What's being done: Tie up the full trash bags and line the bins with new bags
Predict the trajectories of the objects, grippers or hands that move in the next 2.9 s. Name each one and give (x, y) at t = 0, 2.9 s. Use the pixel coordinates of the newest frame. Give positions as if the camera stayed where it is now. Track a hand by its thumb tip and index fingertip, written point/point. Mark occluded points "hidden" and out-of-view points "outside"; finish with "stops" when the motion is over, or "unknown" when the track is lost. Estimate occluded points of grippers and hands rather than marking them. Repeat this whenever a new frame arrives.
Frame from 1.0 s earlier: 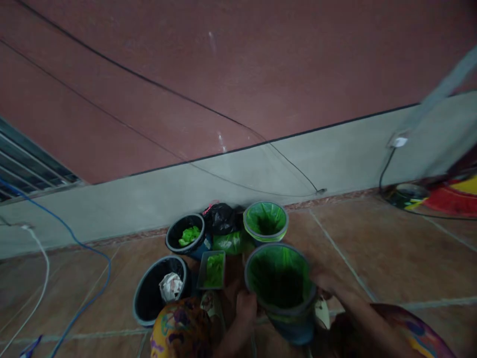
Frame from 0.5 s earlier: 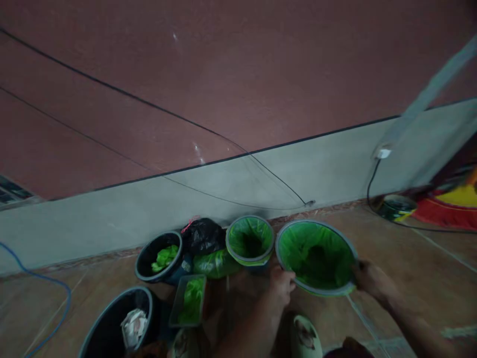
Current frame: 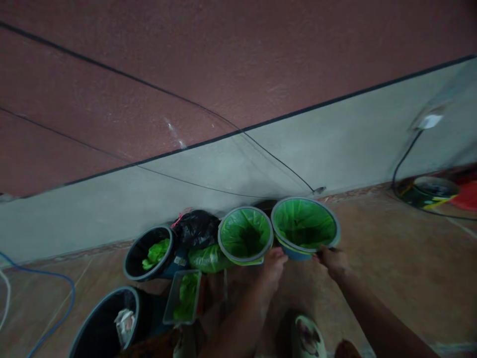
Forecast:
blue bin with green liner: (305, 228) (215, 271)
black-lined bin with white paper trash: (110, 326) (113, 345)
left hand: (289, 257)/(284, 253) outside
right hand: (318, 246)/(320, 250) (122, 346)/(122, 350)

